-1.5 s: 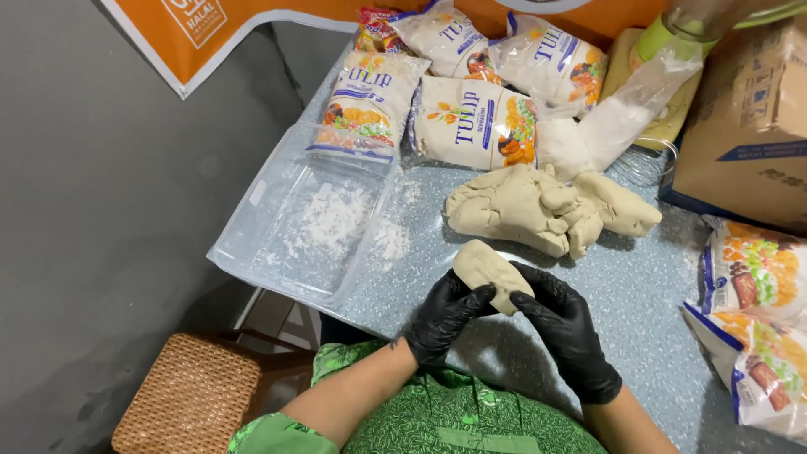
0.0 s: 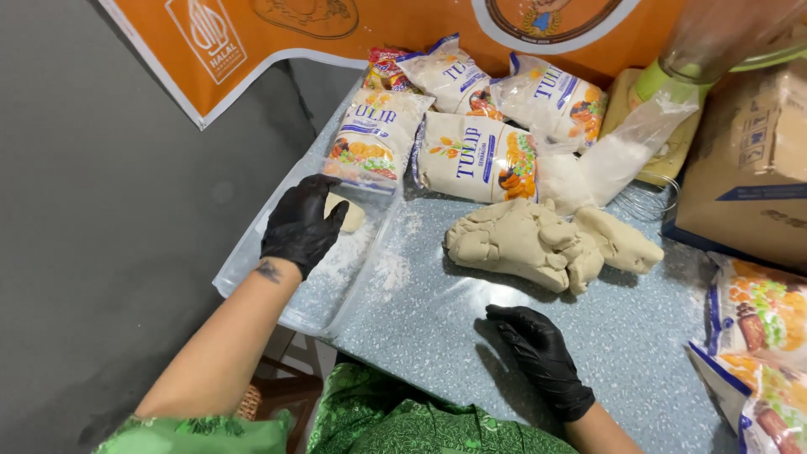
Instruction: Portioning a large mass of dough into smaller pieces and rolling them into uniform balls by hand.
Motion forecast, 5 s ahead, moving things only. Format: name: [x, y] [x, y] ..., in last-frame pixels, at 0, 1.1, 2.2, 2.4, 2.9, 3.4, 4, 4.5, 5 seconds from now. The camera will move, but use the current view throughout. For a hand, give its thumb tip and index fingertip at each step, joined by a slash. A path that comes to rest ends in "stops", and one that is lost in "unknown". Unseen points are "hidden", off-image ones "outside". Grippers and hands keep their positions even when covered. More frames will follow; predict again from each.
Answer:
small lumpy dough piece: [577, 256] [569, 245] [574, 240] [579, 240] [589, 246] [582, 274] [520, 323] [561, 332] [586, 319]
left hand: [341, 204]/[334, 182] [533, 260]/[533, 215] [530, 260]/[532, 219] [530, 262]/[531, 220] [526, 262]/[531, 220] [528, 262]/[531, 220] [527, 259]/[533, 220] [538, 354]/[556, 306] [560, 335]/[560, 306]
right hand: [495, 327]/[489, 309] [554, 262]/[546, 201] [564, 239]/[565, 207] [566, 233]/[567, 202] [594, 242]/[602, 208] [570, 276]/[580, 241] [524, 329]/[515, 312] [547, 354]/[560, 298] [572, 339]/[605, 287]

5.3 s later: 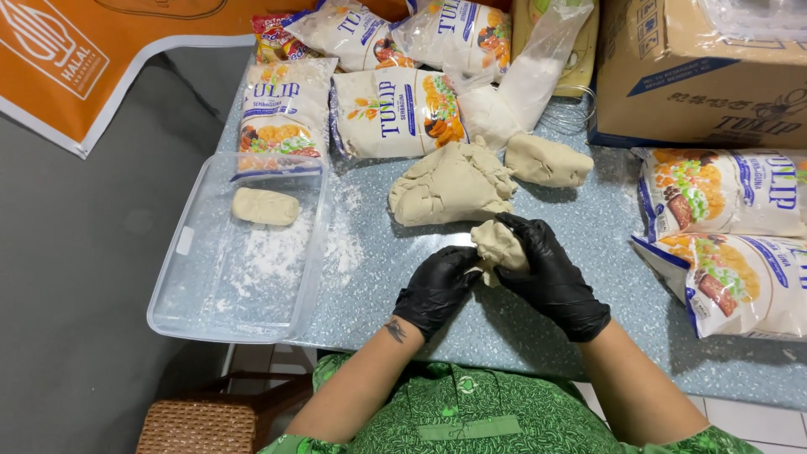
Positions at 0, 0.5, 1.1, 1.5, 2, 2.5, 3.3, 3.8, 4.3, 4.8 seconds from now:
small lumpy dough piece: [499, 248] [474, 265] [454, 284] [476, 302] [477, 291] [477, 282] [479, 258] [416, 226] [429, 235] [439, 240]
left hand: [486, 270]/[482, 253] [474, 259]/[468, 226] [474, 302]/[468, 256] [497, 326]/[478, 273] [491, 251]/[482, 220] [489, 231]/[478, 210] [492, 281]/[470, 230] [435, 247]/[395, 209] [456, 255]/[417, 211] [464, 259]/[427, 216]
right hand: [480, 265]/[488, 209] [469, 293]/[460, 249] [457, 273]/[455, 253] [491, 287]/[481, 265] [472, 243]/[464, 228] [476, 213]/[469, 204] [519, 232]/[517, 222] [412, 286]/[411, 246] [515, 266]/[504, 244] [526, 257]/[520, 223]

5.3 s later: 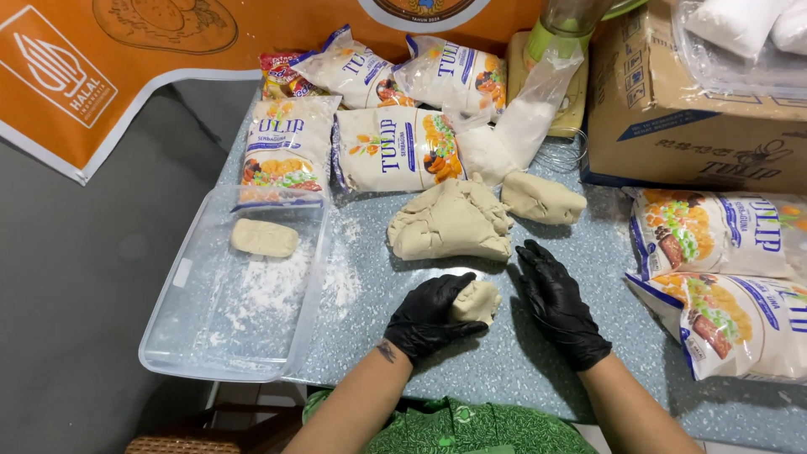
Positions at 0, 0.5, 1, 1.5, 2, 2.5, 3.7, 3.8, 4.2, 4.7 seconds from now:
small lumpy dough piece: [474, 303] [467, 320] [475, 337] [475, 319] [473, 315] [448, 328] [469, 325] [470, 322] [475, 319] [466, 319]
left hand: [486, 327]/[476, 271] [476, 287]/[462, 279] [478, 275]/[468, 266] [478, 253]/[467, 250] [478, 258]/[464, 258] [432, 281]/[430, 280] [407, 285]/[416, 267] [411, 290]/[419, 272] [464, 298]/[461, 278] [527, 337]/[524, 298]
right hand: [521, 279]/[517, 248] [460, 291]/[455, 271] [473, 290]/[475, 285] [470, 263]/[475, 271] [458, 260]/[467, 270] [440, 312]/[452, 304] [432, 299]/[434, 285] [431, 298]/[433, 282] [545, 240]/[497, 215] [577, 228]/[530, 189]

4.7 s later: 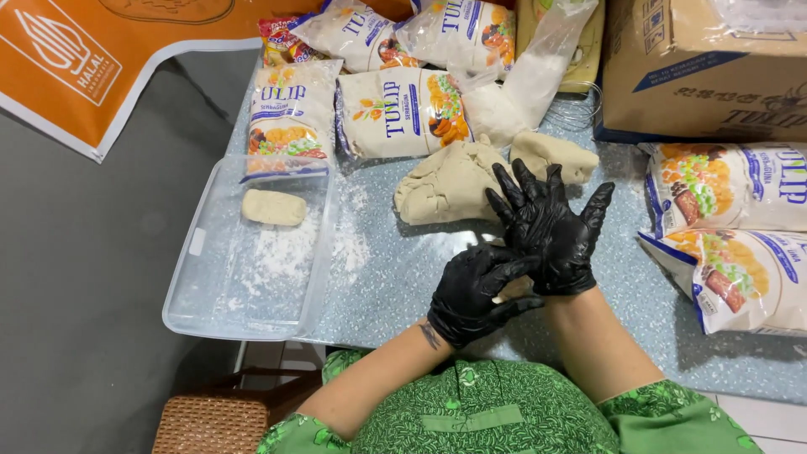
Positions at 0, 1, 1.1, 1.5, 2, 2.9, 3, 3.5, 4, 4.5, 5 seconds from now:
small lumpy dough piece: [512, 286] [512, 286] [512, 286] [512, 286] [512, 286] [512, 286] [512, 286] [512, 286] [512, 286] [512, 286] [495, 274]
left hand: [537, 294]/[535, 256] [380, 193]/[425, 153] [362, 193]/[411, 144] [377, 209]/[430, 149] [395, 204]/[442, 168] [333, 227]/[369, 152] [334, 236]/[368, 157] [337, 243]/[395, 160] [500, 270]/[475, 187] [361, 242]/[406, 163] [481, 268]/[473, 234]
right hand: [591, 184]/[542, 146] [498, 215]/[504, 204] [445, 266]/[452, 247] [443, 244]/[444, 234] [431, 248]/[432, 241] [437, 251]/[436, 236] [430, 253]/[426, 236] [428, 257]/[426, 253] [450, 256]/[450, 244] [456, 263]/[456, 255] [523, 260]/[525, 243]

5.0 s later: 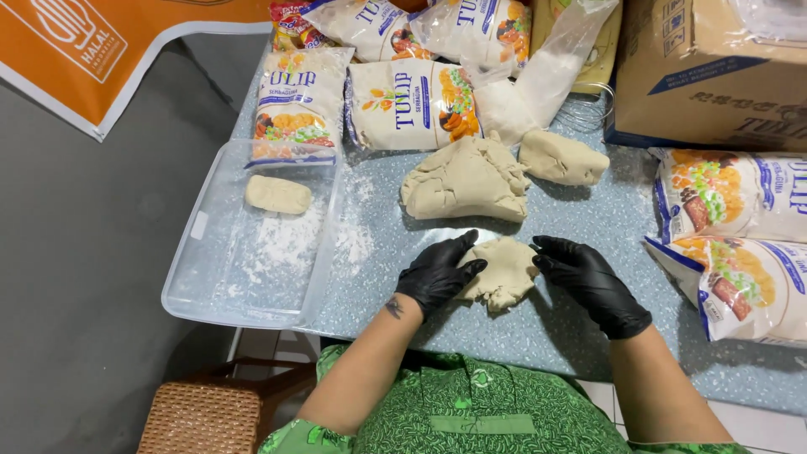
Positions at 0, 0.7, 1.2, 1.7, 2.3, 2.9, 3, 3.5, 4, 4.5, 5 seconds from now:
small lumpy dough piece: [501, 271] [518, 256] [512, 262] [508, 267] [503, 274] [499, 283] [498, 284] [495, 291] [496, 282] [495, 261] [492, 257]
left hand: [483, 266]/[477, 231] [505, 265]/[514, 238] [517, 279]/[510, 239] [515, 243]/[501, 230] [520, 228]/[514, 218] [514, 285]/[501, 279] [520, 281]/[507, 277] [510, 247]/[497, 258] [507, 232]/[494, 244] [423, 220]/[431, 217] [420, 224]/[430, 222]
right hand: [527, 260]/[529, 242] [518, 267]/[514, 236] [502, 282]/[501, 243] [508, 247]/[511, 248] [507, 239]/[511, 239] [503, 291]/[505, 267] [499, 288]/[502, 268] [498, 266]/[504, 260] [498, 253]/[503, 258] [462, 271]/[460, 235] [446, 261]/[466, 247]

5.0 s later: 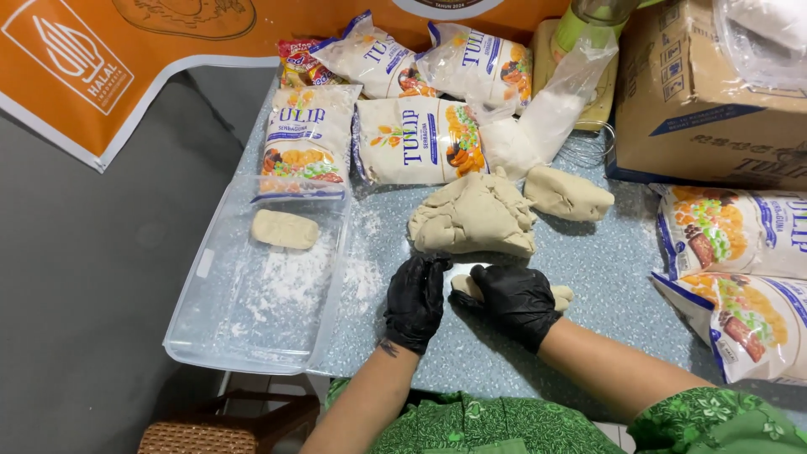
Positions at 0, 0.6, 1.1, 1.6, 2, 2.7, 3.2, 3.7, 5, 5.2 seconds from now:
small lumpy dough piece: [507, 293] [523, 280] [531, 316] [483, 325] [468, 303] [478, 313] [462, 300] [496, 281] hidden hidden
left hand: [438, 263]/[448, 260] [518, 320]/[499, 257] [519, 335]/[509, 276] [464, 281]/[464, 257] [406, 275]/[430, 251] [413, 271]/[430, 247] [418, 268]/[429, 249] [452, 283]/[446, 243] [449, 301]/[451, 257] [435, 302]/[454, 264]
right hand: [460, 297]/[480, 282] [577, 221]/[533, 227] [563, 266]/[541, 260] [475, 341]/[479, 302] [460, 303]/[483, 289] [481, 326]/[485, 301] [451, 318]/[469, 297] [491, 271]/[496, 262] [468, 287]/[489, 313] [477, 275]/[492, 292]

